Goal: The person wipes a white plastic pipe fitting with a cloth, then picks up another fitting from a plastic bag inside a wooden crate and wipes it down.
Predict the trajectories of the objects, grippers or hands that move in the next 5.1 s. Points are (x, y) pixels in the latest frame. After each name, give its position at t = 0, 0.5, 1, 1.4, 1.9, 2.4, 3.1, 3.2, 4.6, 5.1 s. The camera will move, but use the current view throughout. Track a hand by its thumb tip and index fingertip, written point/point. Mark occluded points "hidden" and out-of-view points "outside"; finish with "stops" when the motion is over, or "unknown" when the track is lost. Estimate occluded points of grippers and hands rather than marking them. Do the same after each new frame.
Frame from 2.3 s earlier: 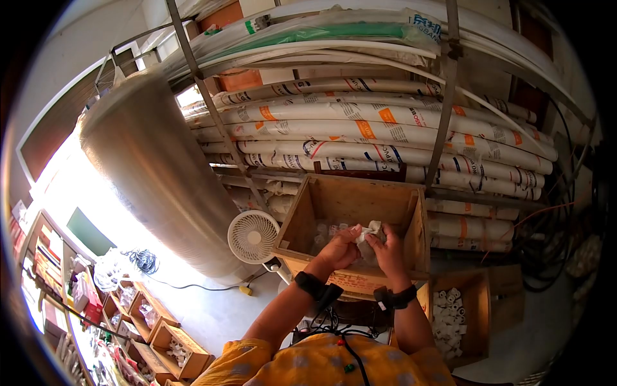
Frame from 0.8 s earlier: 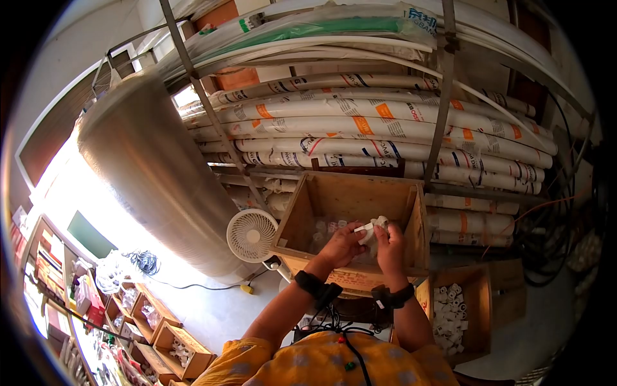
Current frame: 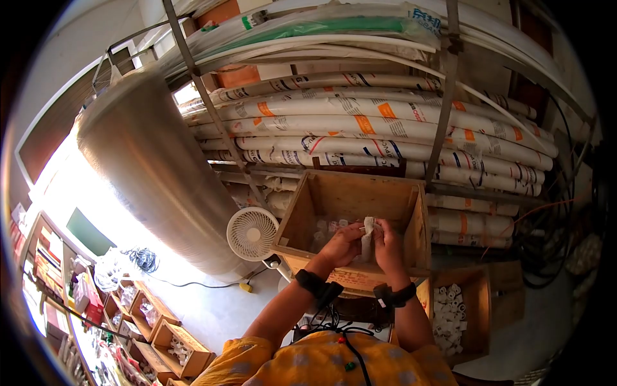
off-white cloth: (367, 235) (374, 235) (373, 238) (379, 236) (376, 237) (377, 235) (378, 235) (378, 232) stops
left hand: (364, 230)/(372, 225) (368, 237)/(374, 228) (367, 237)/(372, 228) (372, 237)/(377, 233) stops
right hand: (374, 229)/(374, 222) (382, 226)/(380, 223) (379, 227)/(378, 225) (388, 224)/(384, 225) (385, 225)/(383, 228) (382, 224)/(383, 225) (384, 225)/(382, 228) (379, 224)/(379, 229) (391, 223)/(387, 227) (379, 225)/(381, 226)

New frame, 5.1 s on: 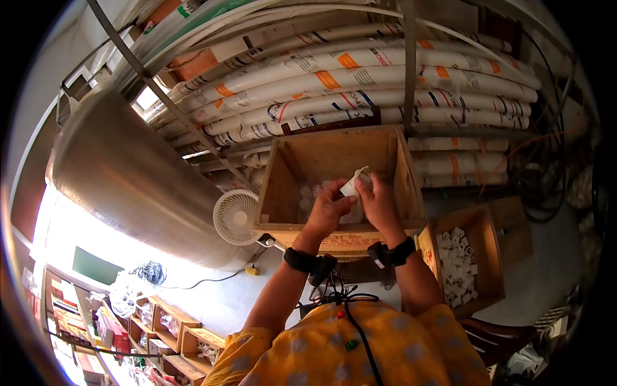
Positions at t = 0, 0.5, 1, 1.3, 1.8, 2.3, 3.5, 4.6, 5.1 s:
off-white cloth: (360, 185) (360, 182) (369, 182) (418, 214) (450, 269) (447, 265) (410, 193) (412, 204) (412, 197)
white plastic pipe fitting: (350, 188) (347, 191) (354, 189) (426, 194) (459, 265) hidden hidden hidden hidden
left hand: (353, 198)/(352, 185) (352, 200)/(351, 184) (348, 196)/(353, 184) (348, 191)/(355, 186) (346, 191)/(352, 188) (323, 185)/(330, 182) (361, 213)/(363, 214) (330, 218)/(326, 216) (328, 226)/(326, 230)
right hand: (357, 180)/(361, 181) (354, 180)/(359, 177) (360, 182)/(366, 172) (445, 195)/(437, 189) (466, 265)/(459, 257) (461, 255)/(455, 250) (421, 179)/(420, 174) (419, 202)/(424, 189) (418, 194)/(422, 190)

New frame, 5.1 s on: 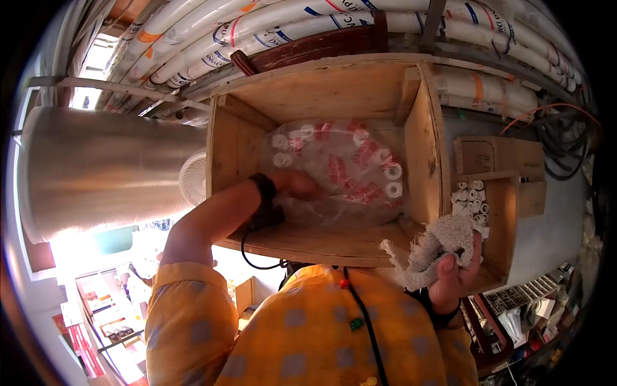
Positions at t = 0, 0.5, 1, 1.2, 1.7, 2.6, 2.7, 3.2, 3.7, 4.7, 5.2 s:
off-white cloth: (434, 249) (433, 248) (427, 249) (422, 247) (419, 245) (294, 226) (298, 227) (302, 223) (317, 215) (304, 225) (322, 219)
white plastic pipe fitting: (282, 160) (290, 164) (297, 168) (300, 170) (303, 199) (276, 207) (286, 203) (287, 212) (296, 216) (295, 206) (305, 213)
left hand: (314, 198)/(312, 200) (295, 178)/(292, 175) (295, 172)/(292, 170) (298, 171)/(292, 166) (297, 212)/(310, 186) (291, 220)/(302, 209) (299, 215)/(311, 204) (300, 222)/(303, 196) (302, 233)/(311, 207) (300, 219)/(301, 192) (307, 230)/(319, 207)
right hand: (445, 263)/(454, 229) (440, 271)/(455, 221) (441, 259)/(445, 232) (446, 255)/(442, 226) (461, 244)/(444, 210) (296, 228)/(307, 201) (305, 227)/(315, 199) (297, 227)/(315, 200) (322, 206)/(330, 189) (303, 220)/(315, 201) (318, 211)/(331, 185)

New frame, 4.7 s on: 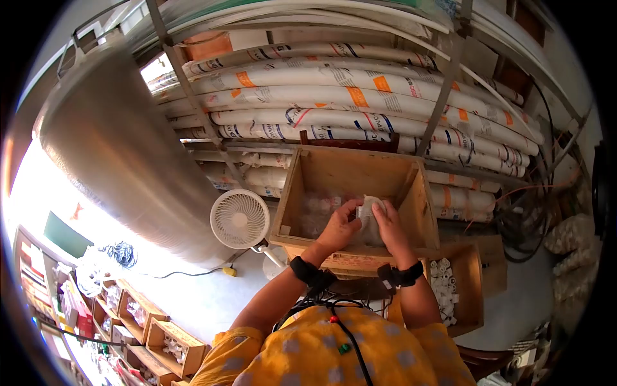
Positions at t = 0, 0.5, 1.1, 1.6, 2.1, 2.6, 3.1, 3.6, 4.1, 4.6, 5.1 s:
left hand: (360, 221)/(364, 204) (366, 225)/(372, 215) (365, 220)/(367, 216) (365, 223)/(367, 209) (364, 222)/(366, 209) (368, 218)/(366, 213) (363, 223)/(365, 207) (364, 212)/(371, 211) (360, 209)/(367, 203) (366, 216)/(372, 209) (367, 214)/(372, 209)

